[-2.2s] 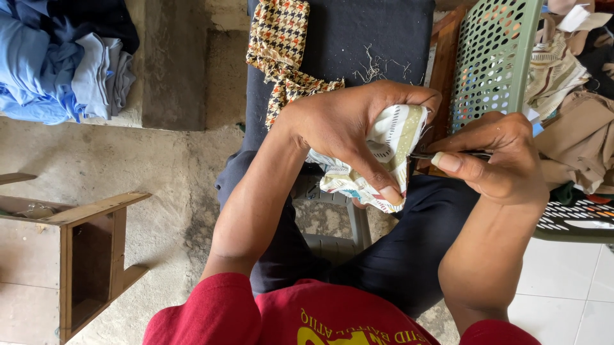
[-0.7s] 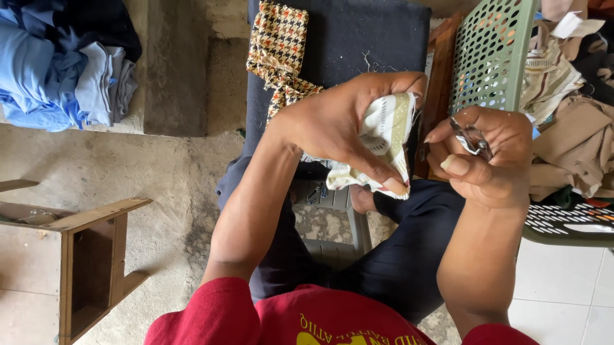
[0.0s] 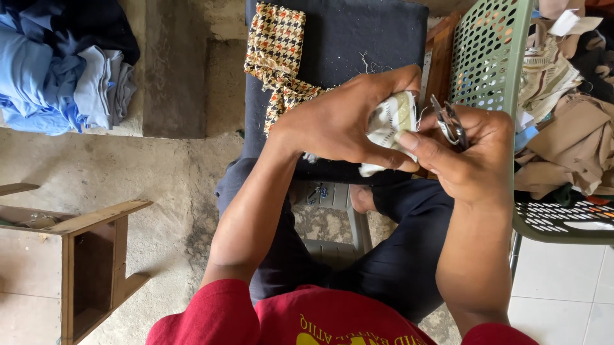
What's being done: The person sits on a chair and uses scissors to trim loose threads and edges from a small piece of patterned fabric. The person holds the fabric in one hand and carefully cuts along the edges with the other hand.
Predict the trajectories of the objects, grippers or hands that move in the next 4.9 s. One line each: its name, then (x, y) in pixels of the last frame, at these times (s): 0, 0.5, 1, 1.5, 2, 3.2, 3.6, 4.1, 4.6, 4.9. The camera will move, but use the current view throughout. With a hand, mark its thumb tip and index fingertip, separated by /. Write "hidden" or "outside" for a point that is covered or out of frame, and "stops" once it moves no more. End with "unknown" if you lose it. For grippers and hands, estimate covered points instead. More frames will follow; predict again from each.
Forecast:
white patterned fabric piece: (389, 132) (385, 140) (379, 139) (398, 116) (386, 127) (386, 128) (388, 128) (385, 123) (384, 117) (388, 113)
black metal thread snips: (449, 123) (466, 122) (491, 104) (487, 105) (459, 111) (492, 97) (459, 112) (467, 110) (500, 94) (537, 76)
left hand: (412, 170)/(414, 118) (417, 135)/(373, 109) (400, 126)/(392, 127) (433, 134)/(392, 91) (418, 136)/(391, 99) (412, 149)/(376, 103) (412, 145)/(374, 104) (421, 134)/(377, 100) (422, 127)/(377, 86) (418, 118)/(376, 89)
right hand: (403, 137)/(416, 141) (421, 129)/(432, 132) (445, 113)/(448, 114) (443, 104)/(452, 109) (414, 128)/(421, 108) (448, 93)/(445, 106) (423, 126)/(417, 111) (424, 116)/(426, 127) (463, 95)/(466, 114) (566, 75)/(503, 82)

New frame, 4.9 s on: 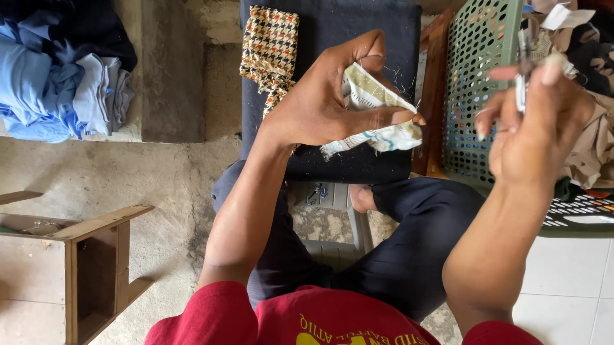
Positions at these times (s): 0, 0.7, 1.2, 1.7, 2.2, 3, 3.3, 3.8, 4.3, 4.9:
white patterned fabric piece: (374, 111) (373, 131) (389, 127) (364, 129) (372, 124) (372, 127) stops
black metal thread snips: (524, 71) (531, 94) (541, 100) (462, 126) (441, 134) stops
left hand: (404, 115)/(361, 87) (403, 105)/(398, 66) (409, 119)/(414, 108) (408, 124)/(407, 115) (398, 132)/(410, 121) (403, 137)/(413, 129) (404, 137)/(409, 129) (404, 138)/(408, 130) (407, 141)/(408, 135) (407, 140)/(405, 134)
right hand: (552, 69)/(492, 77) (424, 108)/(481, 122) (431, 108)/(488, 125) (462, 120)/(449, 146) (440, 137)/(419, 131) (429, 138)/(417, 135) (428, 135)/(415, 136) (431, 139)/(417, 138) (428, 138)/(419, 137) (423, 134)/(418, 137)

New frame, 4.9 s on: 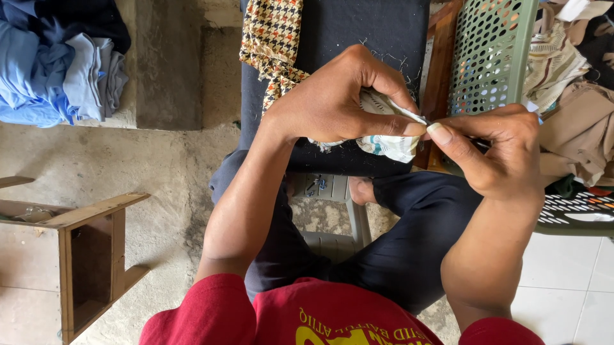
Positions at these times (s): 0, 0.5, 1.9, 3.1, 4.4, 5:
black metal thread snips: (455, 133) (449, 132) (446, 132) (443, 133) (478, 126) (495, 122)
left hand: (422, 135)/(419, 128) (421, 136)/(417, 129) (417, 136)/(412, 132) (414, 135)/(405, 132) (408, 136)/(410, 123) (412, 114)/(410, 113)
right hand: (436, 128)/(429, 131) (435, 130)/(428, 131) (427, 126)/(414, 125) (421, 126)/(411, 130) (433, 126)/(434, 131) (451, 131)/(456, 127)

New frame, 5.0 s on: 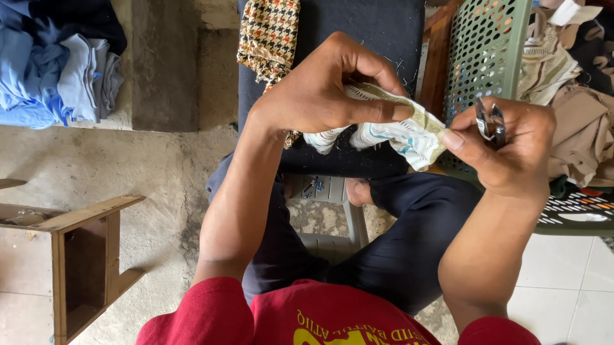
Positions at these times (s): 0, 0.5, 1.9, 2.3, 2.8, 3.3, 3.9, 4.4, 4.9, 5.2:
white patterned fabric piece: (386, 128) (364, 129) (368, 156) (359, 131) (365, 140) (367, 133) (365, 137) (355, 119) (354, 126) (352, 129)
black metal thread snips: (491, 123) (456, 126) (428, 133) (439, 123) (459, 109) (469, 102) (495, 95) (496, 76) (447, 105) (448, 104)
left hand: (410, 115)/(408, 113) (412, 127)/(410, 126) (387, 141)/(382, 143) (385, 151)/(386, 138) (395, 136)/(388, 136) (410, 131)/(367, 135) (407, 128)/(415, 125) (398, 104)/(409, 102) (395, 109)/(410, 101) (396, 107)/(392, 121)
right hand: (448, 132)/(452, 128) (414, 150)/(411, 105) (383, 159)/(412, 169) (391, 135)/(390, 142) (406, 117)/(402, 128) (414, 103)/(417, 122) (442, 91)/(438, 113) (441, 84)/(468, 41) (397, 128)/(398, 123) (396, 123)/(411, 129)

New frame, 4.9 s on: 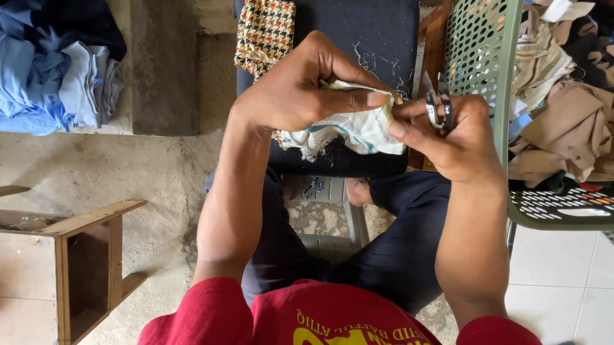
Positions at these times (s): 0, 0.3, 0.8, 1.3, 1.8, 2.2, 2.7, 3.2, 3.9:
white patterned fabric piece: (347, 125) (345, 128) (388, 124) (371, 131) (371, 132) (370, 106) (375, 111) (376, 111) (364, 112)
black metal thread snips: (438, 102) (440, 101) (482, 97) (475, 108) (446, 113) (438, 105) (437, 103) (436, 103) (437, 112)
left hand: (386, 106)/(400, 98) (387, 104)/(384, 118) (411, 110)/(406, 109) (408, 116)/(411, 110) (402, 110)/(407, 107) (414, 83)/(416, 82) (420, 84)/(426, 82) (420, 87)/(427, 81) (411, 93)/(415, 91)
right hand: (391, 125)/(391, 121) (389, 121)/(405, 127) (416, 101)/(428, 108) (411, 113)/(424, 122) (456, 120)/(417, 115) (440, 112)/(418, 132) (439, 108)/(415, 130) (439, 105)/(415, 128) (433, 113)/(422, 97)

